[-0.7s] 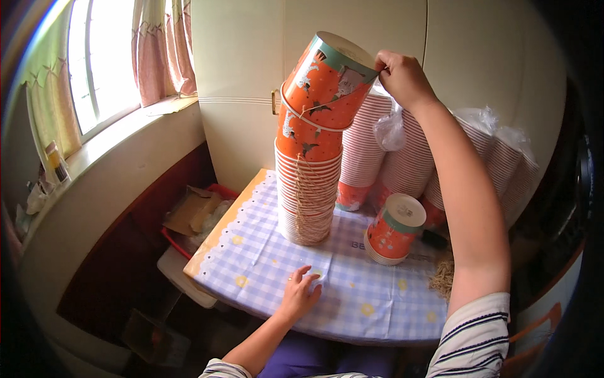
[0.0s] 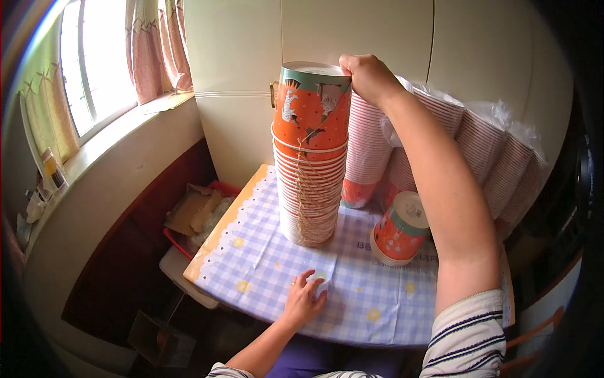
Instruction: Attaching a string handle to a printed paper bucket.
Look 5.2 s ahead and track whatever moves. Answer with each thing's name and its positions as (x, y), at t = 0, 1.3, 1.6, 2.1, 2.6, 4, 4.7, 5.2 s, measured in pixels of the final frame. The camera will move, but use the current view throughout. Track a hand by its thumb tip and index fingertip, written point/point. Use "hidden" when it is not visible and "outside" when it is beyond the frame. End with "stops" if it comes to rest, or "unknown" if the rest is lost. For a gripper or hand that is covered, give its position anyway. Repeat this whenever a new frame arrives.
right hand: (352, 72)/(354, 74) (338, 97)/(333, 78) (328, 96)/(328, 80) (329, 96)/(325, 79) (349, 143)/(356, 111) (397, 281)/(394, 282) stops

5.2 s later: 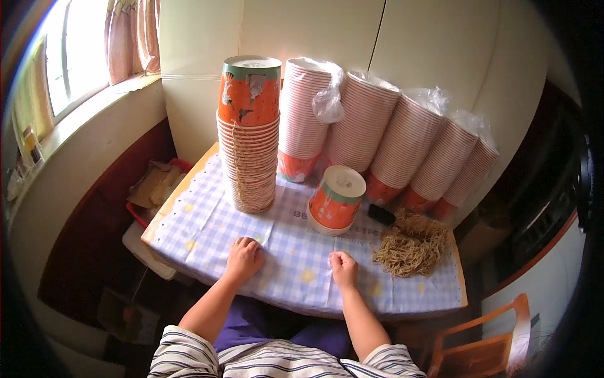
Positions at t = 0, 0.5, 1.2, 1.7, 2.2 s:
left hand: (259, 251)/(258, 248) (256, 253)/(256, 249) (269, 254)/(268, 246) (326, 234)/(315, 215) (324, 233)/(309, 212)
right hand: (333, 254)/(330, 255) (328, 257)/(327, 256) (341, 203)/(346, 193) (349, 199)/(353, 196) (345, 198)/(350, 198)

